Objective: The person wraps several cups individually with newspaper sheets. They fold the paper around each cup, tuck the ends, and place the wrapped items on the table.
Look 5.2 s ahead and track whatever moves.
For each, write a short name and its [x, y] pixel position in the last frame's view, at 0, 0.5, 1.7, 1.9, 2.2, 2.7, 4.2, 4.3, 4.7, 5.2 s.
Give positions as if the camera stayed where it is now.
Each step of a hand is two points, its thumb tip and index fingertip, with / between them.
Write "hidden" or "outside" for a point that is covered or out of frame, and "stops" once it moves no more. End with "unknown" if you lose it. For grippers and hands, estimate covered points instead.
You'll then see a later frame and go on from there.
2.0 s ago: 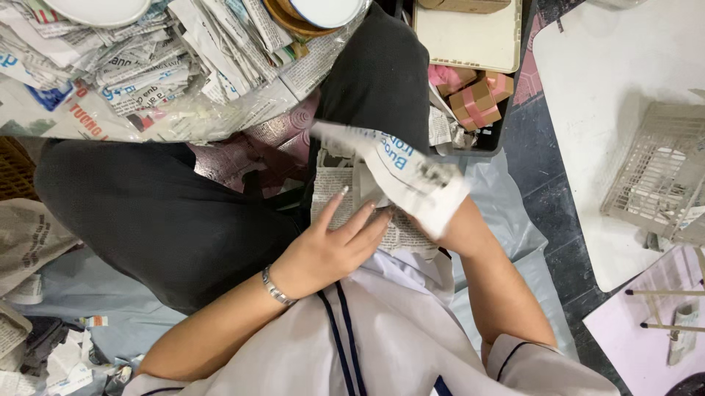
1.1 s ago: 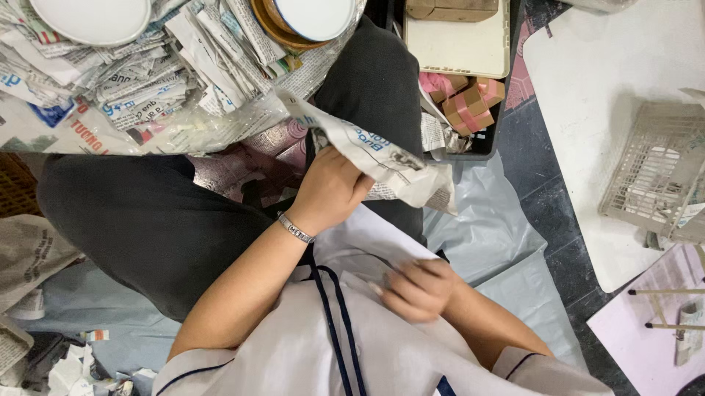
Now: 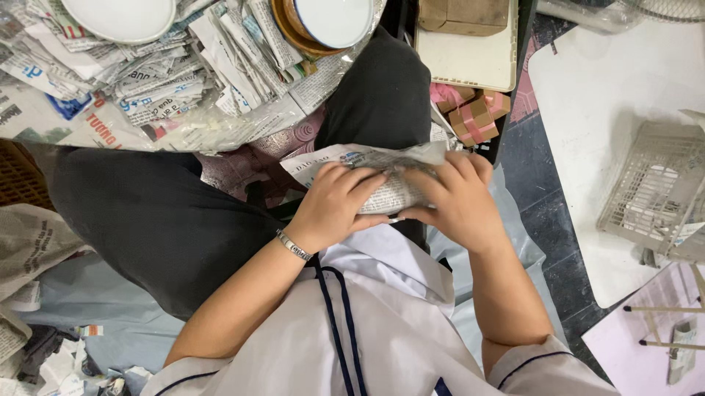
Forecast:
newspaper-wrapped cup: [381, 181] [370, 183] [358, 170] [359, 167] [319, 175] [192, 185] [282, 187] [344, 186] [387, 199] [371, 208]
left hand: [384, 222]/[383, 176] [377, 211]/[370, 165] [351, 222]/[336, 206] [367, 212]/[361, 191] [351, 220]/[346, 175] [178, 227]/[242, 168] [316, 242]/[329, 182] [372, 231]/[369, 184] [390, 215]/[377, 175] [389, 218]/[377, 180]
right hand: [403, 218]/[405, 171] [391, 219]/[384, 177] [378, 202]/[391, 159] [371, 205]/[390, 166] [343, 227]/[358, 179] [349, 205]/[351, 185] [343, 212]/[360, 164] [378, 184]/[364, 141] [415, 185]/[422, 158] [369, 242]/[383, 221]

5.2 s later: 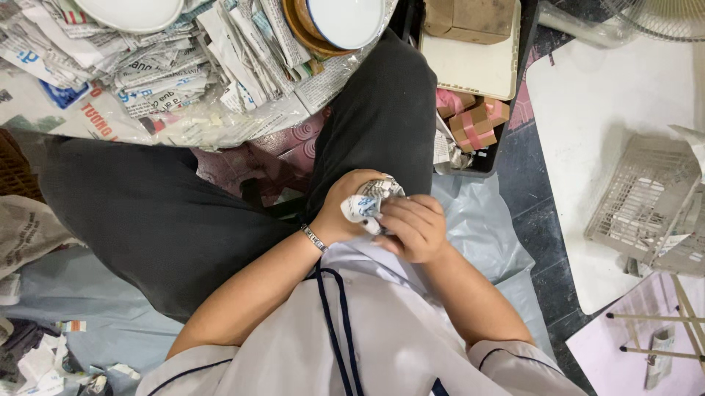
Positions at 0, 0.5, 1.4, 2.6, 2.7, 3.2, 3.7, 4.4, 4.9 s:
newspaper-wrapped cup: [373, 204] [377, 195] [368, 199] [372, 191] [373, 189] [365, 210] [320, 210] [199, 202] [231, 164]
left hand: [390, 215]/[380, 176] [389, 203]/[383, 170] [390, 214]/[389, 179] [389, 198]/[386, 168] [389, 200]/[385, 170] [386, 201]/[385, 186] [334, 212]/[313, 176] [191, 202]/[211, 150] [114, 180]/[130, 74]
right hand: [370, 238]/[386, 217] [372, 216]/[386, 205] [369, 198]/[359, 170] [357, 215]/[374, 201] [351, 204]/[373, 192] [355, 209]/[351, 184] [372, 177]/[352, 172] [240, 248]/[262, 107] [252, 196]/[249, 130]

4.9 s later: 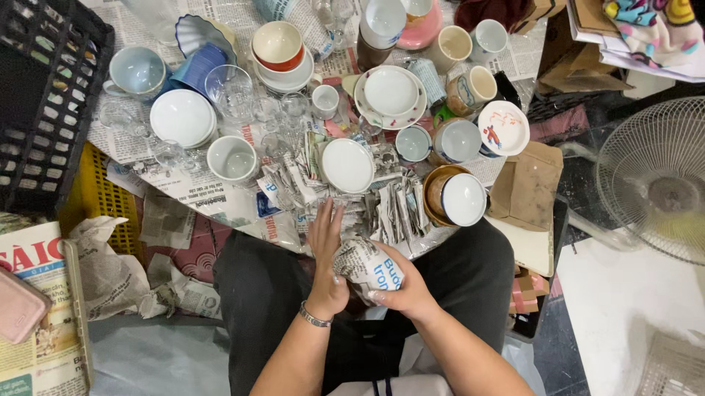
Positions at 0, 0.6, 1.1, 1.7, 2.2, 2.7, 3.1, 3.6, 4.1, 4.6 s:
newspaper-wrapped cup: [369, 270] [356, 68] [338, 60] [341, 48] [338, 53] [329, 56] stops
small white saucer: [348, 165] [348, 165] [348, 165] [348, 165] [348, 165] [348, 165] [340, 154] [368, 148] [377, 150] [353, 164]
folded newspaper piece with blue print: hidden hidden hidden hidden hidden hidden hidden [312, 146] [310, 148] [314, 206]
left hand: [335, 273]/[339, 206] [349, 253]/[365, 215] [351, 240]/[371, 218] [366, 243]/[380, 223] [368, 244]/[382, 224] [368, 240]/[380, 220] [350, 234]/[357, 217] [341, 172]/[330, 143] [311, 181]/[289, 155] [301, 228]/[288, 210]
right hand: [377, 296]/[371, 244] [345, 95]/[363, 46] [333, 83]/[350, 58] [327, 70]/[352, 57] [328, 75]/[357, 50] [333, 96]/[342, 67] [339, 189]/[339, 145] [377, 163]/[373, 156] [382, 172]/[380, 158] [371, 210]/[373, 179]

